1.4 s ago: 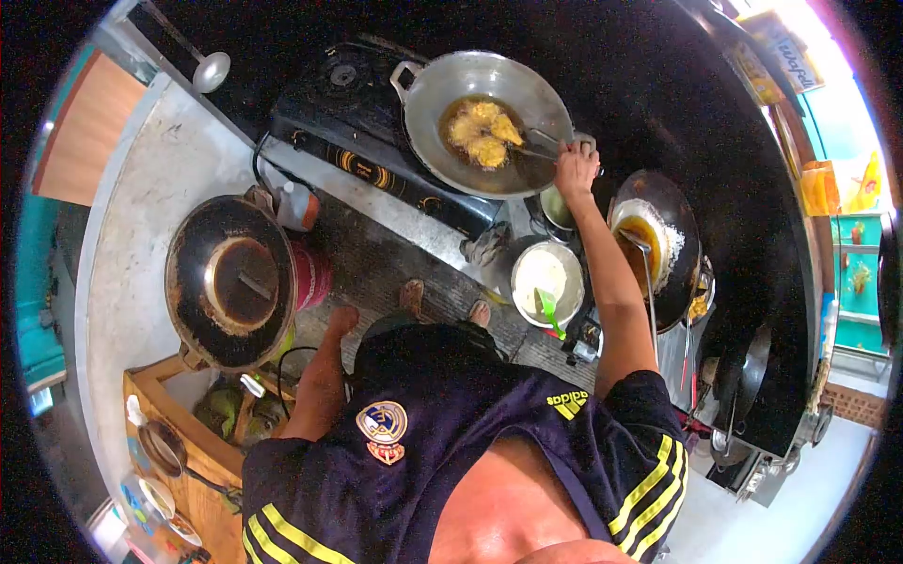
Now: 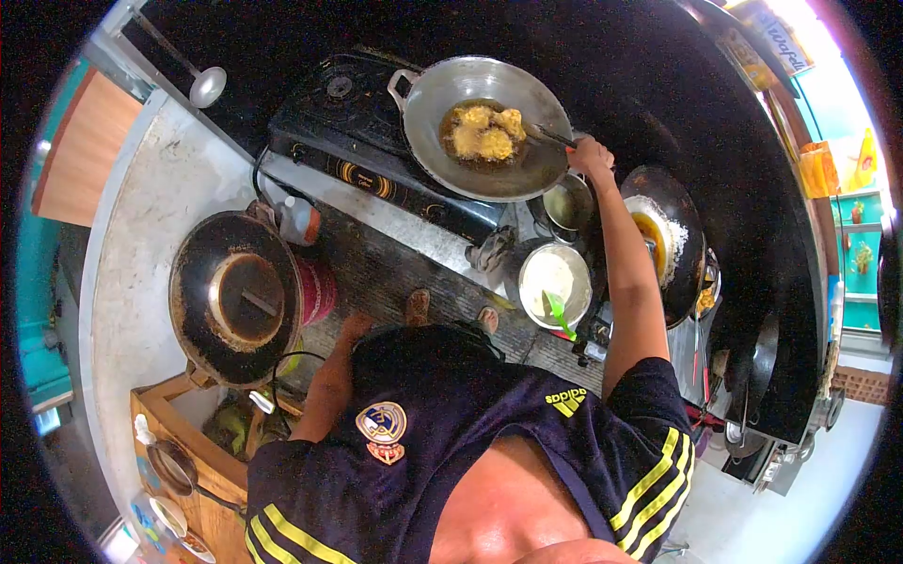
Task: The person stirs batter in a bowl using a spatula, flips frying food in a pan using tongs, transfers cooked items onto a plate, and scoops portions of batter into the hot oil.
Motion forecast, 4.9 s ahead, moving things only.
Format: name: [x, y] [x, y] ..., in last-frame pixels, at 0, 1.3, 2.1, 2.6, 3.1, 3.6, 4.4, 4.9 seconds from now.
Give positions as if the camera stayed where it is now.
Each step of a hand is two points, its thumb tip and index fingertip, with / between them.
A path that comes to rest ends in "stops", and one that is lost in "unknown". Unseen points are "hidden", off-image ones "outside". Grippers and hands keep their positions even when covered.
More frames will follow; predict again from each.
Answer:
metal tongs with red grips: [555, 137] [524, 124] [525, 107] [537, 155] [536, 165] [533, 150] [526, 144] [528, 156]
left hand: [372, 322]/[369, 315] [367, 328]/[364, 335] [365, 340]/[362, 337] [367, 331]/[364, 332] stops
right hand: [567, 151]/[579, 149] [545, 137]/[539, 117] [545, 115]/[551, 107] [567, 167]/[558, 142] [566, 179]/[556, 154] [562, 163]/[551, 142] [557, 159]/[543, 137] [560, 173]/[557, 153]

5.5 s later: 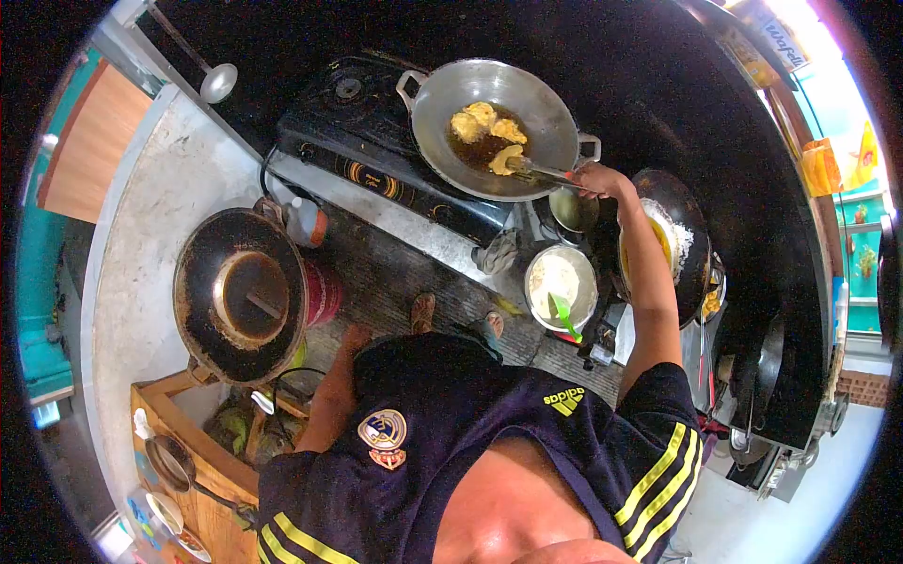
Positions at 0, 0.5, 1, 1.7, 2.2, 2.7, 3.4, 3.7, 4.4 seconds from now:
metal tongs with red grips: [547, 173] [552, 163] [531, 160] [571, 134] [601, 129] [600, 131] [588, 137] [570, 139] [571, 134]
golden fritter: [505, 161] [504, 150] [489, 154] stops
right hand: [563, 176]/[577, 189] [577, 173]/[577, 161] [563, 172]/[551, 152] [594, 153]/[594, 139] [611, 148]/[613, 134] [612, 153]/[614, 138] [601, 153]/[605, 142] [585, 157]/[589, 146] [583, 156]/[590, 148]

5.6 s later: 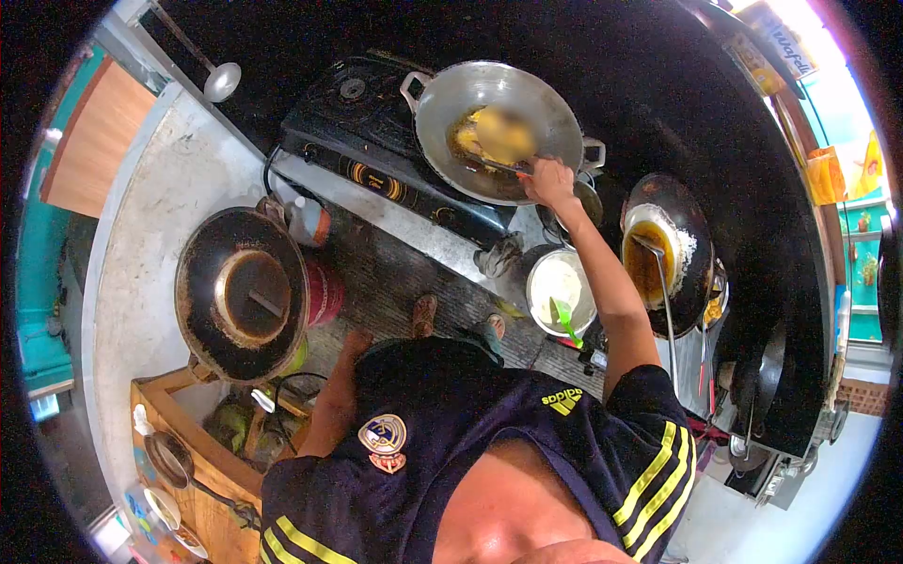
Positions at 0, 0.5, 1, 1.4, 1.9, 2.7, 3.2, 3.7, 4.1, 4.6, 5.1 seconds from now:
metal tongs with red grips: [508, 168] [526, 180] [513, 162] [522, 166] [524, 150] [503, 137] [516, 150] [518, 140] [523, 108] [494, 95] [520, 103]
right hand: [525, 181]/[529, 166] [551, 192]/[552, 169] [534, 174]/[536, 159] [537, 177]/[540, 175] [536, 162]/[553, 162] [531, 158]/[533, 140] [538, 166]/[537, 140] [541, 153]/[537, 136] [550, 111]/[538, 99] [532, 93]/[515, 79] [537, 104]/[523, 88]

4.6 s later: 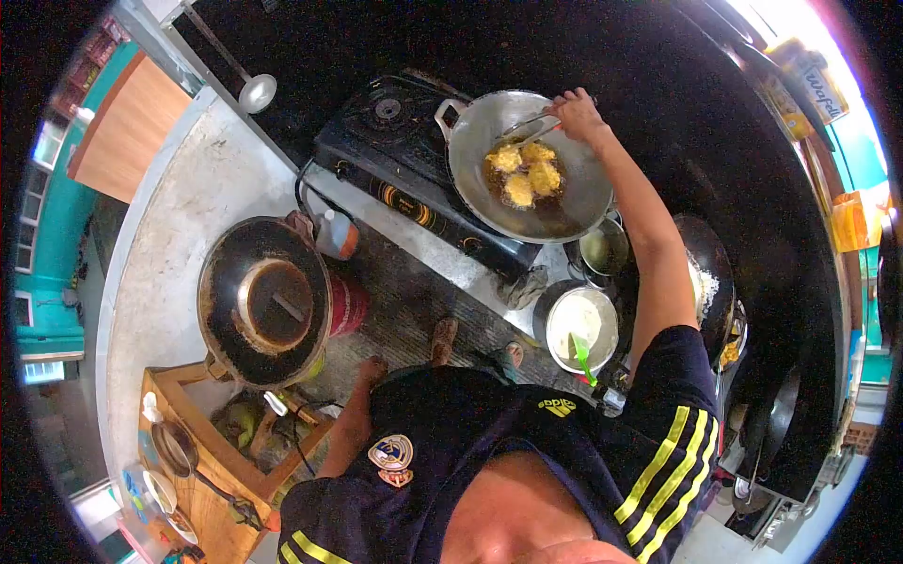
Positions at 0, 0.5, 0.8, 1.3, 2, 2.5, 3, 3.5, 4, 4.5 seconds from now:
metal tongs with red grips: [528, 128] [554, 138] [537, 136] [566, 155] [580, 205] [573, 201] [590, 193] [578, 177] [575, 174] [585, 180]
golden fritter: [536, 152] [536, 152] [536, 152] [534, 158] [531, 184] stops
left hand: [387, 364]/[384, 365] [388, 355]/[384, 358] [386, 356]/[381, 359] [390, 356]/[387, 360] [391, 354]/[386, 355] [390, 350]/[385, 344] [393, 349]/[388, 348] [389, 348]/[384, 346] [387, 353]/[385, 355] [387, 354]/[386, 354]
right hand: [565, 129]/[549, 113] [569, 140]/[557, 123] [566, 147]/[556, 127] [586, 167]/[584, 151] [605, 221]/[603, 199] [600, 223]/[595, 200] [613, 219]/[613, 197] [599, 196]/[600, 177] [595, 185]/[597, 173] [601, 187]/[615, 190]

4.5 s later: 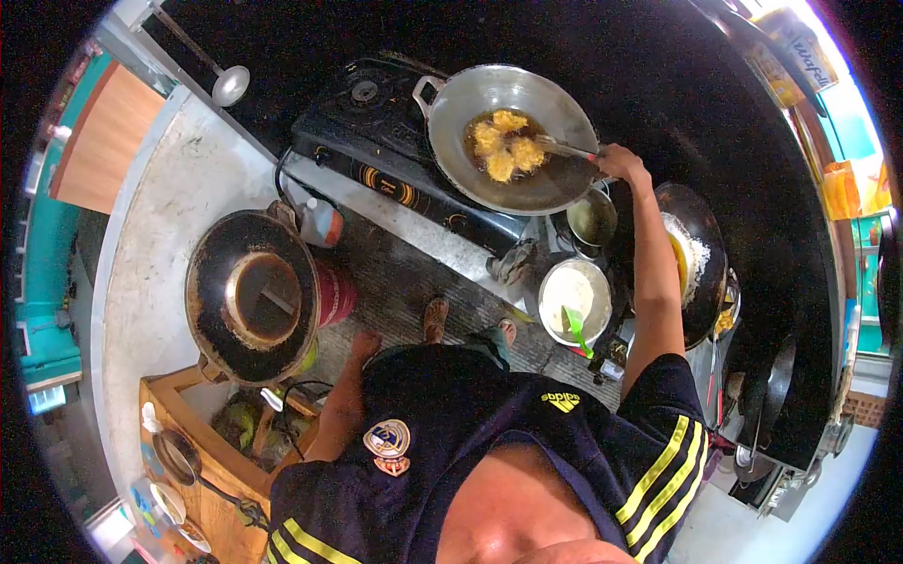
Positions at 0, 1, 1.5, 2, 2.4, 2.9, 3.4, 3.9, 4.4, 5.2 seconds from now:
metal tongs with red grips: [570, 149] [553, 159] [578, 177] [583, 208] [582, 207] [583, 210] [581, 208] [582, 209] [582, 209] [582, 198]
golden fritter: [526, 152] [510, 146] [528, 157] [536, 178] [534, 180] [534, 179] [535, 180] [535, 180] [535, 180] [544, 146]
left hand: [379, 340]/[378, 339] [379, 341]/[376, 340] [379, 344]/[377, 342] [394, 323]/[390, 323] stops
right hand: [586, 157]/[601, 159] [569, 166]/[573, 156] [597, 198]/[600, 179] [601, 234]/[607, 213] [599, 234]/[605, 213] [600, 236]/[604, 213] [600, 237]/[603, 213] [601, 236]/[604, 214] [602, 238]/[605, 214] [599, 222]/[593, 217]

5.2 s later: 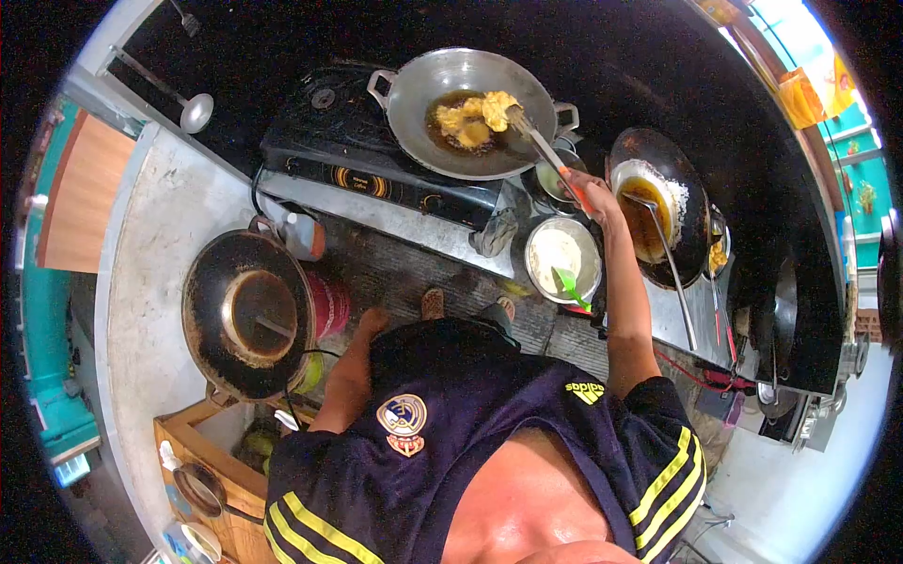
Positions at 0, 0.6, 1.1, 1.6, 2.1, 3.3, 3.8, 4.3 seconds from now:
metal tongs with red grips: [546, 152] [544, 158] [601, 180] [752, 284] [717, 299] [717, 247] [734, 237] [740, 253]
golden fritter: [498, 110] [496, 117] [553, 101] [759, 235] [726, 263] [709, 219] stops
left hand: [387, 314]/[384, 315] [388, 323]/[385, 321] [404, 322]/[400, 322] [471, 330]/[472, 332] [492, 357]/[483, 357] [500, 366]/[496, 366] [492, 373]/[487, 372] [504, 366]/[492, 366]
right hand: [567, 172]/[561, 170] [559, 183]/[570, 172] [613, 202]/[597, 199] [751, 302]/[743, 296] [718, 302]/[712, 304] [720, 261]/[720, 261] [744, 254]/[745, 240] [744, 263]/[741, 260]

